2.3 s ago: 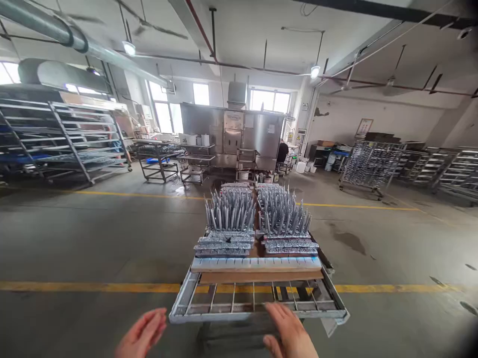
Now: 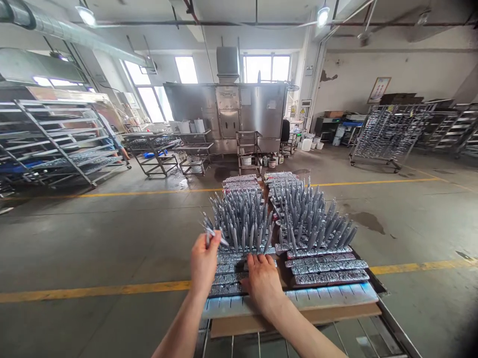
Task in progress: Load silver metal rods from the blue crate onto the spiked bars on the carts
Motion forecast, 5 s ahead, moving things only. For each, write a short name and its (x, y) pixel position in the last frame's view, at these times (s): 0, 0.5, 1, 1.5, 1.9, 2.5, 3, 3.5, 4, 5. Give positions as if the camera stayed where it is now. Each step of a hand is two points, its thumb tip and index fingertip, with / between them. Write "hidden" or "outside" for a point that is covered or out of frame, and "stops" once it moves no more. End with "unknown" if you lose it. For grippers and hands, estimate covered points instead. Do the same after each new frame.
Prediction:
bunch of silver metal rods: (214, 237) (232, 242) (207, 230) (241, 240) (225, 230) (244, 237) (247, 238) (258, 235) (229, 227) (242, 273)
left hand: (218, 233)/(219, 238) (241, 241)/(238, 241) (220, 232)/(219, 233) (248, 241)/(246, 242) (239, 229)/(234, 232) (254, 239)/(250, 239) (254, 242)/(253, 236) (261, 241)/(259, 244) (239, 234)/(237, 228) (244, 280)/(251, 267)
right hand: (245, 276)/(249, 256) (245, 276)/(249, 258) (243, 278)/(250, 257) (246, 275)/(250, 261) (246, 276)/(250, 261) (250, 271)/(250, 262) (246, 274)/(250, 260) (250, 273)/(249, 263) (253, 272)/(252, 258) (267, 246)/(268, 254)

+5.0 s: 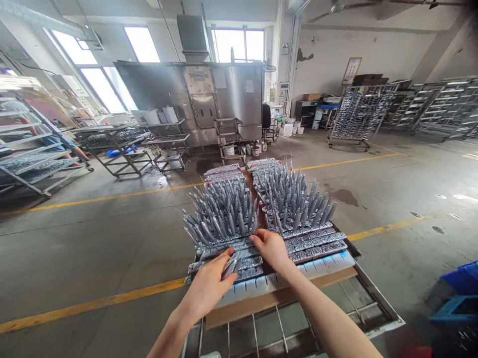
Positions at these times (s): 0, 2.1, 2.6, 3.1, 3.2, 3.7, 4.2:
bunch of silver metal rods: (230, 266) (234, 346) outside hidden hidden hidden hidden
left hand: (232, 273)/(239, 259) (240, 352)/(251, 350) unknown
right hand: (253, 236)/(256, 242) outside outside unknown

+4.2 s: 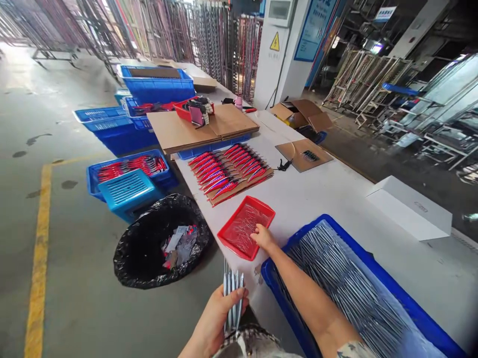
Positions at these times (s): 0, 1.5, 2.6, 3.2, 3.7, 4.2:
bunch of silver metal rods: (233, 296) (247, 270) (240, 265) (239, 269) (277, 288) (324, 312)
left hand: (244, 289)/(244, 290) (257, 268)/(253, 268) (250, 263)/(248, 263) (249, 267)/(246, 267) unknown
right hand: (251, 234)/(251, 231) (262, 223)/(261, 229) unknown

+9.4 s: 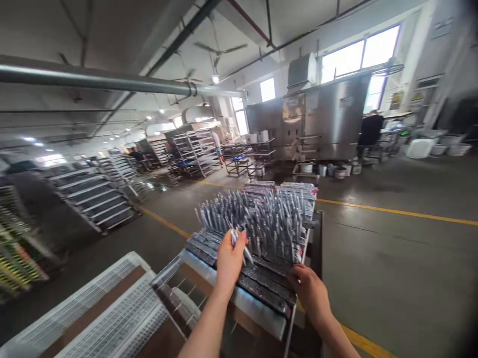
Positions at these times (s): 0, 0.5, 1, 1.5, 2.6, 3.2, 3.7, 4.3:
bunch of silver metal rods: (240, 246) (241, 241) (246, 247) (235, 241) (232, 243) (232, 241) (228, 241) (196, 258)
left hand: (247, 235)/(246, 240) (249, 233)/(247, 236) (254, 241)/(251, 242) (241, 236)/(239, 234) (239, 237)/(235, 239) (237, 237)/(236, 239) (234, 237)/(234, 239) (203, 246)/(204, 250)

